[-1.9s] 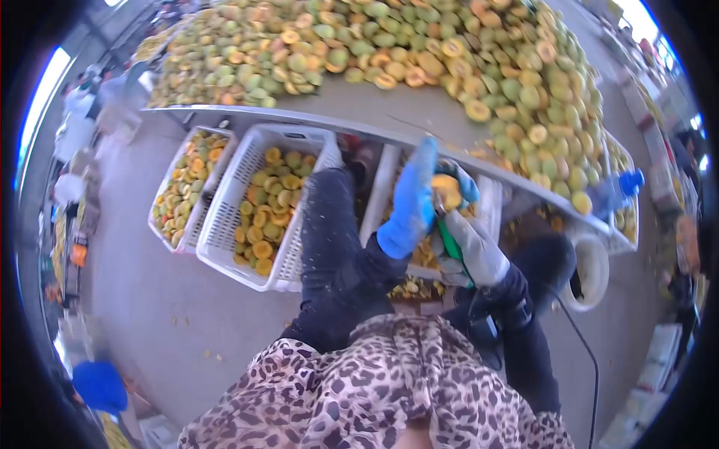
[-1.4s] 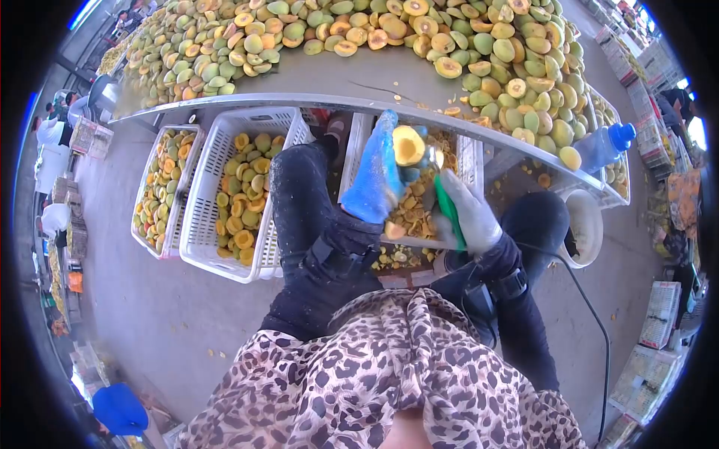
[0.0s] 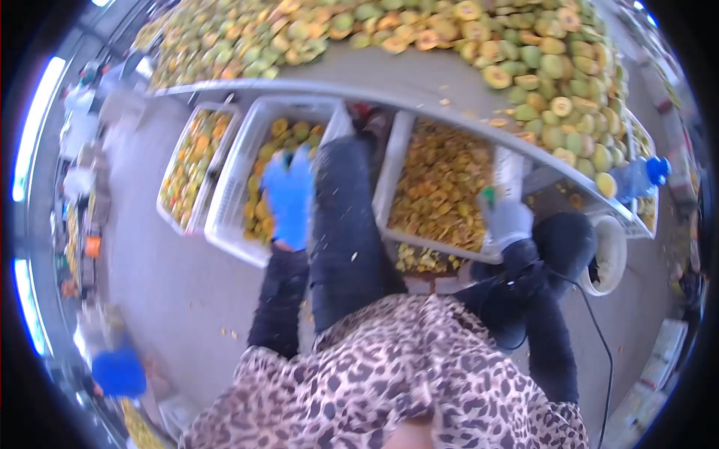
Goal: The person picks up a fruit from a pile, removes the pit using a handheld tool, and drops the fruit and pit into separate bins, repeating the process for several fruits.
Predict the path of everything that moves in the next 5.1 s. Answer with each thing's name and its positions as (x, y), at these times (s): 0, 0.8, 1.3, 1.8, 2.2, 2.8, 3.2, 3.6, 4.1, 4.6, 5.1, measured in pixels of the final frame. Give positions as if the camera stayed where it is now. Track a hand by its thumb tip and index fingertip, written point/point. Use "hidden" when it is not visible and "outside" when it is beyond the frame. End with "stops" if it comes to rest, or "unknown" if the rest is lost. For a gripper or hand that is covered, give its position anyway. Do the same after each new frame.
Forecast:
green-handled pitting tool: (489, 198) (467, 208) (503, 168) (476, 189) (475, 183) (475, 193) (464, 225) (472, 237) (478, 174) (490, 206) (481, 210)
yellow peach half: (497, 76) (507, 81) (486, 147) (473, 169) (470, 169) (470, 175) (459, 182) (471, 194) (441, 172) (326, 162) hidden
left hand: (304, 160)/(304, 154) (496, 79)/(490, 72) (451, 108)/(481, 113) (442, 115)/(475, 124) (417, 130)/(475, 131) (435, 107)/(484, 145) (426, 132)/(474, 152) (465, 146)/(485, 174) (423, 155)/(433, 142) (313, 144)/(312, 145) (489, 69)/(491, 43)
right hand: (482, 196)/(494, 199) (464, 210)/(470, 212) (498, 173)/(504, 178) (469, 196)/(484, 199) (468, 192)/(471, 189) (467, 201)/(474, 210) (460, 205)/(453, 231) (470, 208)/(468, 254) (472, 179)/(486, 186) (485, 203)/(493, 211) (462, 217)/(465, 225)

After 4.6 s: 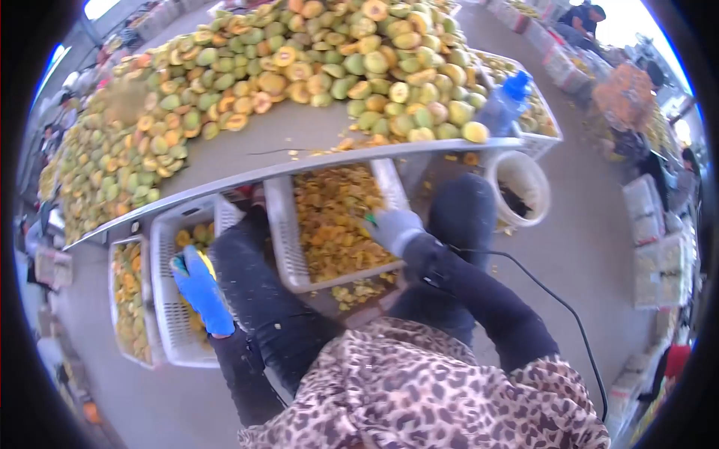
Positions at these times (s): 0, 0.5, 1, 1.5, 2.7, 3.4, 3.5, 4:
green-handled pitting tool: (371, 220) (366, 227) (362, 234) (379, 169) (362, 221) (346, 225) (337, 233) (330, 240)
orange-fleshed peach half: hidden hidden hidden (362, 154) (340, 211) (307, 223) stops
left hand: (198, 251)/(198, 251) (317, 101)/(311, 76) (322, 108)/(318, 109) (331, 131)/(365, 117) (299, 183)/(352, 189) (290, 213)/(313, 191) (274, 213)/(308, 193) (269, 213)/(300, 199)
right hand: (364, 221)/(377, 223) (354, 242)/(364, 247) (360, 236)/(366, 238) (379, 176)/(384, 177) (353, 237)/(374, 231) (338, 240)/(351, 241) (333, 244)/(342, 244) (321, 256)/(326, 254)

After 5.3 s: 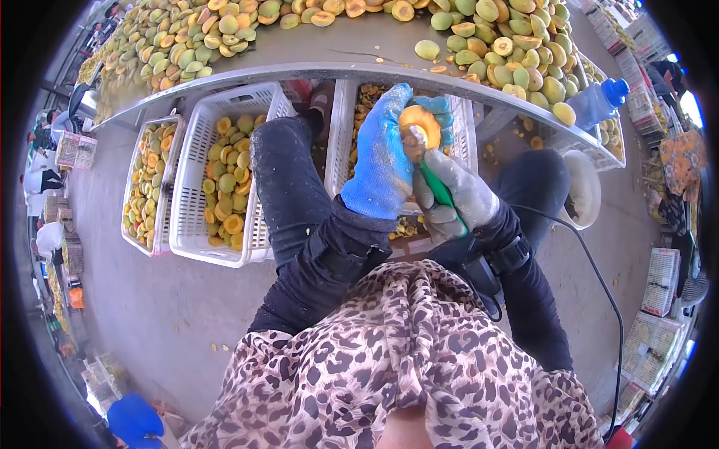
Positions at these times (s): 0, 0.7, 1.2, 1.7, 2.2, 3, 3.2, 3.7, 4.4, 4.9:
green-handled pitting tool: (433, 180) (441, 134) (409, 121) (408, 162) (458, 115) (430, 155) (439, 160) (437, 114) (417, 159) (422, 122)
orange-fleshed peach half: (418, 129) (366, 110) (367, 137) hidden hidden hidden hidden hidden hidden hidden
small green peach half: (427, 49) (427, 49) (427, 49) (427, 49) (431, 47) (419, 112) (427, 118) (395, 112) hidden hidden
pale green peach half: hidden hidden hidden hidden hidden (371, 46) (371, 46) (371, 46) (371, 46) (365, 24)
left hand: (390, 93)/(413, 100) (345, 83)/(365, 86) (361, 132)/(350, 103) (424, 45)/(414, 27) (416, 20)/(433, 26) (403, 55)/(438, 90) (421, 65)/(443, 103) (387, 97)/(388, 84) (336, 46)/(323, 39) (364, 21)/(371, 20)
right hand: (430, 151)/(428, 198) (437, 128)/(442, 143) (412, 123)/(430, 129) (406, 162)/(413, 166) (456, 116)/(455, 119) (426, 130)/(424, 174) (435, 129)/(435, 184) (429, 117)/(444, 126) (413, 160)/(426, 163) (420, 126)/(420, 136)

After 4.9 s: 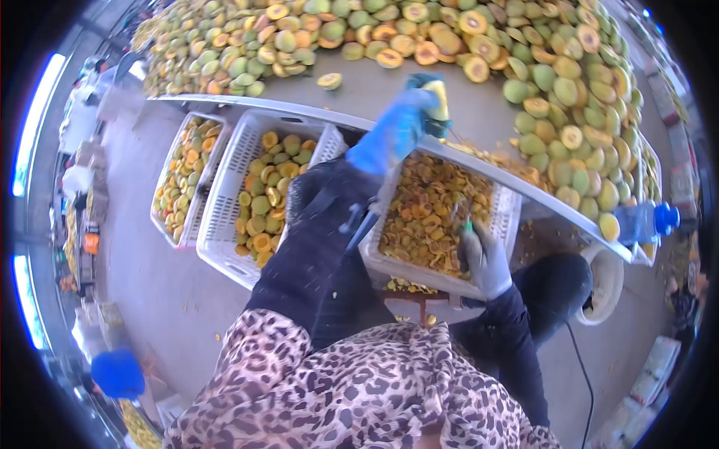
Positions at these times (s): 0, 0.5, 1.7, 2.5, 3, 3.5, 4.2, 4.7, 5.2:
green-handled pitting tool: (467, 226) (444, 237) (442, 303) (467, 225) (499, 219) (435, 260) (443, 210) (436, 250) (428, 267)
pale green peach half: (435, 101) (425, 221) (430, 248) (421, 216) hidden hidden hidden hidden hidden
small green peach half: (329, 81) (329, 81) (329, 81) (329, 81) (329, 81) (347, 105) (411, 200) (412, 266) (406, 280)
left hand: (434, 99)/(443, 95) (404, 177)/(441, 177) (413, 201)/(439, 212) (419, 204)/(415, 181) (325, 219)/(325, 218) (339, 79)/(330, 72) (398, 172)/(416, 145) (378, 199)/(397, 227) (403, 217)/(440, 235)
right hand: (463, 232)/(461, 237) (439, 249)/(437, 244) (452, 279)/(433, 328) (453, 233)/(476, 238) (489, 221)/(502, 225) (434, 263)/(440, 263) (440, 221)/(440, 224) (430, 261)/(425, 257) (430, 267)/(418, 280)

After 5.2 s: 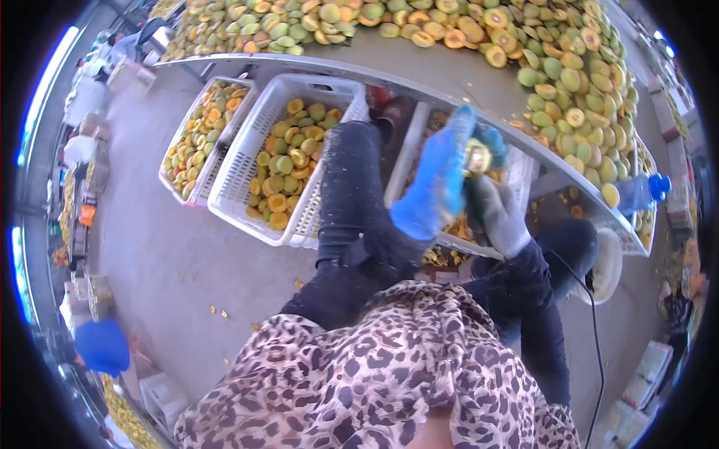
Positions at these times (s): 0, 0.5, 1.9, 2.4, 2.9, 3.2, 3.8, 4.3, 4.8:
green-handled pitting tool: (473, 183) (480, 219) (521, 170) (491, 190) (505, 109) (498, 138) (493, 180) (490, 186) (498, 207)
small green peach half: (475, 157) (471, 175) (379, 149) hidden hidden hidden hidden hidden hidden
orange-yellow peach half: (422, 38) (422, 38) (422, 38) (428, 36) (477, 80) (491, 116) (489, 152) (493, 158) (490, 165)
left hand: (465, 117)/(491, 138) (492, 120)/(485, 166) (386, 122)/(385, 118) (430, 32)/(416, 25) (479, 65)/(482, 67) (492, 91)/(495, 88) (498, 104)/(515, 129) (487, 105)/(508, 136) (482, 121)/(499, 143)
right hand: (476, 180)/(462, 199) (484, 191)/(461, 219) (516, 167)/(524, 178) (486, 190)/(496, 198) (505, 117)/(499, 123) (494, 141)/(486, 152) (501, 168)/(489, 196) (497, 173)/(485, 213) (503, 188)/(495, 227)

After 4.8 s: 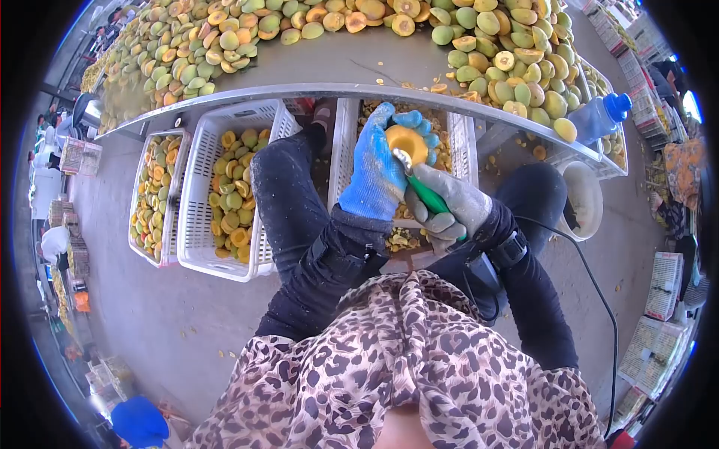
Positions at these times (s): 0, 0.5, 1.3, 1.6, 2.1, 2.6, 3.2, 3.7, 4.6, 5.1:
green-handled pitting tool: (422, 191) (418, 139) (431, 145) outside (377, 35) (344, 124) (357, 162) (371, 172) (331, 203) (360, 213)
orange-yellow peach half: (406, 147) (362, 136) (203, 126) hidden hidden hidden hidden hidden hidden hidden
yellow peach half: (403, 25) (403, 25) (403, 25) (403, 25) (382, 70) (359, 126) (369, 141) (376, 151) (347, 147) (370, 166)
orange peach half: (356, 21) (356, 21) (356, 21) (356, 21) (323, 49) (310, 53) stops
red-blushed peach half: hidden hidden hidden hidden (351, 55) (331, 66) stops
left hand: (384, 104)/(407, 121) (341, 109)/(356, 102) (231, 121)/(239, 117) (292, 80)/(300, 76) (299, 86)/(309, 80) (285, 110)/(316, 96) (294, 126)/(343, 118) (309, 126)/(352, 132) (277, 149)/(304, 133) (306, 156)/(347, 140)
right hand: (422, 169)/(426, 213) (410, 148)/(431, 151) (417, 144)/(433, 141) (408, 3)/outside (373, 39)/(376, 24) (334, 130)/(353, 126) (353, 175)/(364, 184) (362, 184)/(380, 180) (326, 187)/(335, 217) (356, 189)/(371, 234)

